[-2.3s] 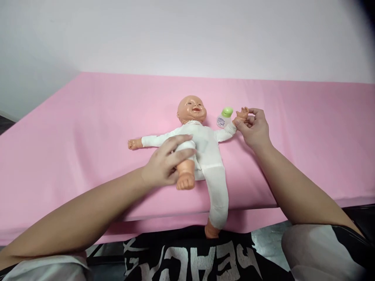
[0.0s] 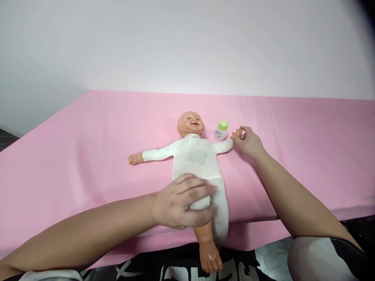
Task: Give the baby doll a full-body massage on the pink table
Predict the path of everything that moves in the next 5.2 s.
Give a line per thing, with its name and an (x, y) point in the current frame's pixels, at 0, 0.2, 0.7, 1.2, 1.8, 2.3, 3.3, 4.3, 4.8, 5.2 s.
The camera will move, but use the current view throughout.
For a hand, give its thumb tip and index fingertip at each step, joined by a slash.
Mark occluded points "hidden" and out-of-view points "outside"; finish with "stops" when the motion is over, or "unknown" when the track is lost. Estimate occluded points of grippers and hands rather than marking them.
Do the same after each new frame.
left hand: (205, 210)/(211, 210) (195, 187)/(200, 175) (198, 203)/(206, 189) (196, 210)/(209, 200) (193, 176)/(194, 159) (201, 225)/(214, 217) (200, 222)/(214, 209) (193, 187)/(199, 168) (197, 224)/(210, 220) (197, 181)/(196, 171)
right hand: (233, 137)/(239, 128) (225, 138)/(228, 125) (228, 136)/(234, 121) (233, 132)/(240, 125) (210, 153)/(204, 141) (232, 140)/(237, 135) unknown

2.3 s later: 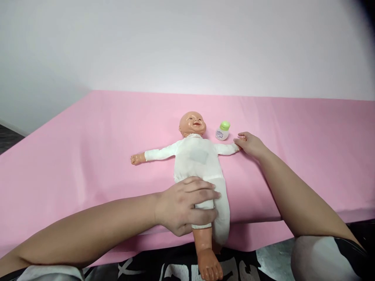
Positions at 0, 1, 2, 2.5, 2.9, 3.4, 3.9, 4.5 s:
baby doll with white cloth body: (199, 166) (198, 166) (200, 165) (197, 166) (194, 165) (190, 160) stops
left hand: (203, 225)/(215, 217) (202, 221)/(215, 209) (195, 187)/(201, 168) (199, 224)/(212, 220) (199, 181)/(197, 170) (187, 155)/(180, 142) unknown

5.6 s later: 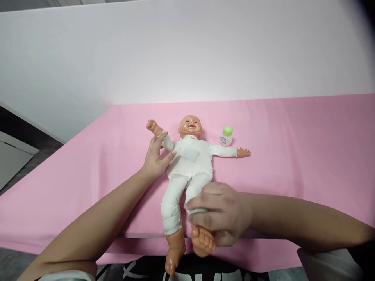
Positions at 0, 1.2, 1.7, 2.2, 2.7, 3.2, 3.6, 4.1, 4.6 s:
left hand: (175, 153)/(168, 133) (175, 152)/(165, 131) (181, 160)/(183, 144) (170, 148)/(160, 133) (185, 166)/(187, 149) (167, 144)/(161, 134) (174, 154)/(172, 137) (181, 165)/(184, 145) unknown
right hand: (201, 237)/(191, 227) (205, 267)/(200, 230) (196, 190)/(194, 169) (197, 263)/(196, 234) (195, 189)/(197, 167) (195, 265)/(202, 225) (199, 276)/(198, 231) (194, 197)/(193, 174) (199, 277)/(197, 242)

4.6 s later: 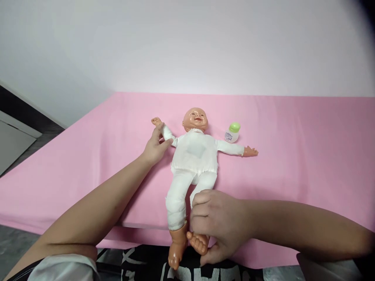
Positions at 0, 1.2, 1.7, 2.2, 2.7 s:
right hand: (198, 271)/(197, 237) (196, 267)/(197, 244) (200, 184)/(201, 168) (199, 249)/(203, 220) (201, 248)/(203, 218)

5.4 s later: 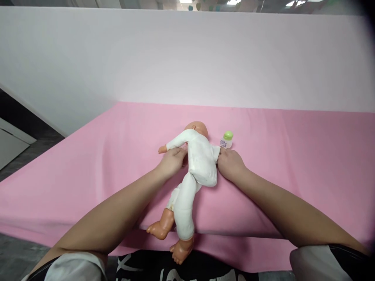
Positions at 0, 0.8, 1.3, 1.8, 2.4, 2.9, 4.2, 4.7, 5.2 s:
baby doll with white cloth body: (201, 162) (197, 152) (197, 152) (198, 154) (195, 156) (195, 162) (196, 167) stops
right hand: (219, 158)/(217, 159) (195, 171)/(203, 149) (195, 176)/(206, 145) (199, 179)/(206, 145) (203, 172)/(200, 169) (203, 171)/(202, 172) (201, 167)/(198, 160) (201, 167)/(198, 154) (200, 168)/(198, 150)

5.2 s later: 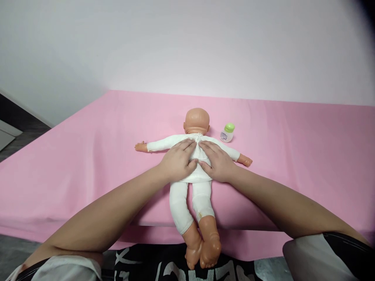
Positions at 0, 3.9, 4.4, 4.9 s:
baby doll with white cloth body: (196, 162) (266, 241) (265, 244) (261, 240)
right hand: (199, 161)/(197, 144) (194, 200)/(188, 191) (194, 197)/(189, 193) (195, 194)/(189, 192)

